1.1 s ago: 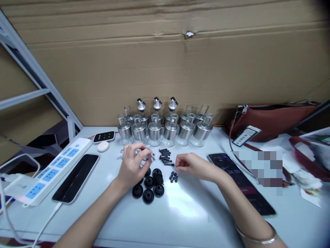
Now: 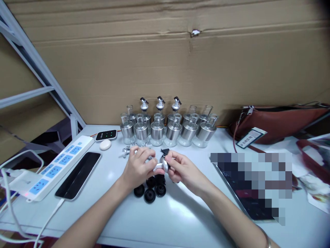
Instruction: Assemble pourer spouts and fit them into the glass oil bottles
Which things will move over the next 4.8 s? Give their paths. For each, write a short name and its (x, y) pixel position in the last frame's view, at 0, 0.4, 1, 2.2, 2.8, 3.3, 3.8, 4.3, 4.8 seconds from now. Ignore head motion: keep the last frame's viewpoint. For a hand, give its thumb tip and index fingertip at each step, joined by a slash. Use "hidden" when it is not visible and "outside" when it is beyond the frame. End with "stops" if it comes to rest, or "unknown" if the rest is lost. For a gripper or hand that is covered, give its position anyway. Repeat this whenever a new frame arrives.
silver pourer spout: (162, 165) (157, 172) (156, 166) (133, 150) (138, 147) hidden hidden hidden hidden
black round stopper: (168, 166) (164, 174) (161, 166) (158, 173) (155, 183) hidden hidden hidden hidden
glass oil bottle with steel sleeve: (174, 118) (174, 118) (174, 118) (174, 118) (174, 118) (174, 118) (181, 88) (194, 161) (190, 163)
silver pourer spout: (176, 105) (176, 105) (176, 105) (176, 105) (176, 105) (175, 106) (202, 55) (206, 143) (183, 156)
black spout lever: (178, 100) (178, 100) (178, 100) (178, 100) (178, 100) (177, 99) (211, 41) (213, 136) (179, 151)
left hand: (165, 169)/(155, 165) (157, 178)/(143, 171) (154, 154)/(143, 167) (136, 150)/(136, 148) (141, 145)/(141, 142) (143, 150)/(145, 148) (141, 149)/(144, 147) (172, 137)/(174, 126) (181, 154)/(172, 154)
right hand: (164, 155)/(170, 165) (160, 164)/(169, 171) (159, 161)/(168, 169) (157, 176)/(157, 175) (151, 186)/(150, 186) (174, 108)/(182, 109) (196, 57)/(197, 64) (200, 147)/(197, 138) (177, 162)/(175, 148)

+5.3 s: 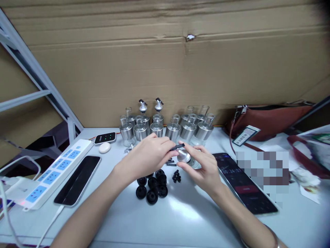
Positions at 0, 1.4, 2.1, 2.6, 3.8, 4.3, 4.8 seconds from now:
glass oil bottle with steel sleeve: (193, 160) (172, 123) (175, 117) stops
silver pourer spout: (183, 155) (151, 134) (166, 159) (152, 153) (158, 164) (158, 165) (155, 166)
black spout lever: (178, 147) (144, 128) (162, 152) (174, 151) hidden hidden hidden
left hand: (179, 150)/(174, 152) (145, 133)/(145, 135) (163, 159)/(158, 163) (149, 152)/(149, 153) (160, 168)/(158, 170) (159, 166)/(162, 164) (159, 164)/(159, 161)
right hand: (177, 160)/(178, 140) (173, 118)/(174, 108) (170, 152)/(166, 151) (175, 149)/(175, 153) (164, 169)/(160, 164) (161, 166)/(159, 168) (162, 164)/(163, 168)

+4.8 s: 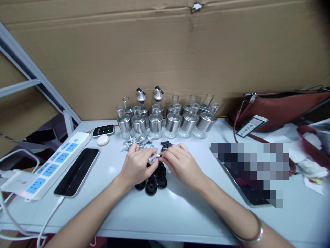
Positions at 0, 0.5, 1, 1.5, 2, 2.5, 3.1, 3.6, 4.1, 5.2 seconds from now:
silver pourer spout: (154, 158) (158, 155) (154, 153) (155, 154) (155, 153) (155, 154) (155, 154) (155, 153) (156, 153) (160, 159)
small black spout cap: hidden (167, 151) (175, 143) (180, 153) (181, 161) (176, 163) (174, 164) (175, 167) hidden hidden
left hand: (158, 156)/(158, 153) (162, 161)/(163, 150) (154, 153)/(157, 151) (153, 153)/(157, 151) (153, 152)/(157, 151) (154, 153)/(158, 151) (154, 153)/(157, 151) (154, 153)/(157, 151) (153, 153)/(157, 150) (164, 166)/(163, 156)
right hand: (160, 157)/(162, 160) (167, 152)/(165, 152) (174, 146)/(180, 147) (183, 155)/(182, 157) (181, 164)/(183, 163) (187, 166)/(175, 166) (188, 168)/(173, 167) (179, 173)/(172, 169) (173, 174)/(170, 174) (165, 155)/(165, 160)

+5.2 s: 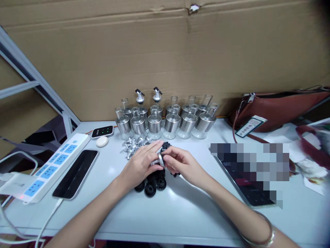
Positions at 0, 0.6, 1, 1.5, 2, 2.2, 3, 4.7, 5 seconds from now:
silver pourer spout: (159, 160) (157, 163) (154, 163) (130, 141) (138, 144) (141, 146) (141, 147) hidden hidden
black round stopper: (164, 161) (164, 165) (160, 165) (167, 153) (163, 153) (154, 163) (149, 168) hidden hidden
glass oil bottle with steel sleeve: (157, 109) (157, 109) (157, 109) (157, 109) (157, 109) (157, 109) (157, 109) (172, 72) (202, 133)
silver pourer spout: (157, 96) (157, 96) (157, 96) (157, 96) (157, 96) (157, 96) (157, 96) (223, 7) (232, 99)
black spout lever: (158, 90) (158, 90) (158, 90) (158, 90) (158, 90) (158, 90) (158, 90) outside (243, 82)
left hand: (163, 167)/(162, 158) (157, 163)/(149, 169) (154, 157)/(140, 168) (133, 140)/(133, 141) (141, 144)/(141, 141) (142, 145)/(143, 144) (141, 145)/(143, 145) (133, 141)/(137, 143) (135, 143)/(138, 144)
right hand: (164, 156)/(164, 162) (162, 167)/(171, 167) (162, 169)/(165, 181) (172, 156)/(167, 155) (167, 157)/(161, 153) (160, 166)/(153, 166) (154, 170)/(146, 166) (204, 15)/(203, 36) (226, 103)/(217, 103)

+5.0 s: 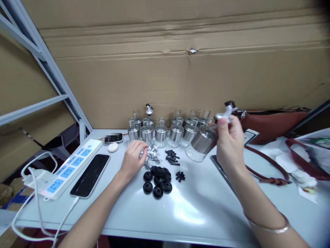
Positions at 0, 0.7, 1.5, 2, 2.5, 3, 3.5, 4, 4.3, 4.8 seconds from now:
glass oil bottle with steel sleeve: (203, 141) (189, 164) (193, 164) (195, 166) (195, 163) (196, 148) (170, 128) (164, 123) (167, 121) (167, 121)
silver pourer spout: (224, 116) (171, 164) (168, 164) (170, 167) (169, 166) (160, 158) (157, 154) (157, 156) (156, 157) (169, 175)
black spout lever: (230, 105) (166, 162) (164, 160) (164, 163) (163, 163) (154, 156) (151, 152) (153, 155) (152, 155) (163, 166)
left hand: (146, 148)/(149, 150) (163, 169)/(165, 154) (163, 163)/(157, 166) (165, 167)/(160, 168) (165, 167)/(158, 168) (155, 158)/(152, 161) (153, 155)/(150, 158) (153, 156)/(151, 158) (152, 156)/(151, 158) (168, 170)/(165, 171)
right hand: (219, 118)/(213, 118) (167, 171)/(164, 157) (167, 169)/(164, 157) (165, 175)/(166, 160) (166, 171)/(166, 155) (190, 148)/(195, 139) (169, 120)/(173, 111) (160, 124)/(159, 117) (159, 130)/(153, 125) (170, 165)/(162, 166)

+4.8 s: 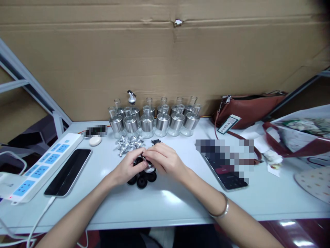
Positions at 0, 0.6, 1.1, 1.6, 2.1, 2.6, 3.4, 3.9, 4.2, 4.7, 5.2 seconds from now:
silver pourer spout: (148, 166) (149, 154) (139, 155) (142, 160) (139, 158) (135, 152) (131, 148) (140, 150) (137, 156) (143, 156) (141, 152)
black spout lever: (141, 158) (146, 148) (144, 149) (155, 143) (162, 139) hidden hidden hidden hidden hidden hidden
black round stopper: hidden hidden hidden hidden (159, 166) (159, 166) (141, 165) hidden hidden hidden hidden
small black spout cap: hidden hidden hidden hidden hidden hidden hidden hidden hidden (150, 151) (158, 142)
left hand: (149, 160)/(147, 162) (150, 159)/(150, 151) (144, 157)/(138, 161) (144, 163)/(142, 168) (141, 156)/(140, 158) (138, 150)/(142, 147) (134, 148)/(133, 141) (139, 150)/(143, 150) (143, 154)/(143, 154) (148, 157)/(148, 152) (144, 153)/(144, 150)
right hand: (150, 156)/(142, 158) (151, 152)/(149, 151) (146, 156)/(145, 154) (154, 150)/(148, 153) (164, 137)/(160, 141) (159, 170)/(159, 165) (139, 161)/(139, 163) (145, 152)/(142, 149) (143, 155)/(143, 154) (150, 150)/(147, 154) (159, 142)/(159, 142)

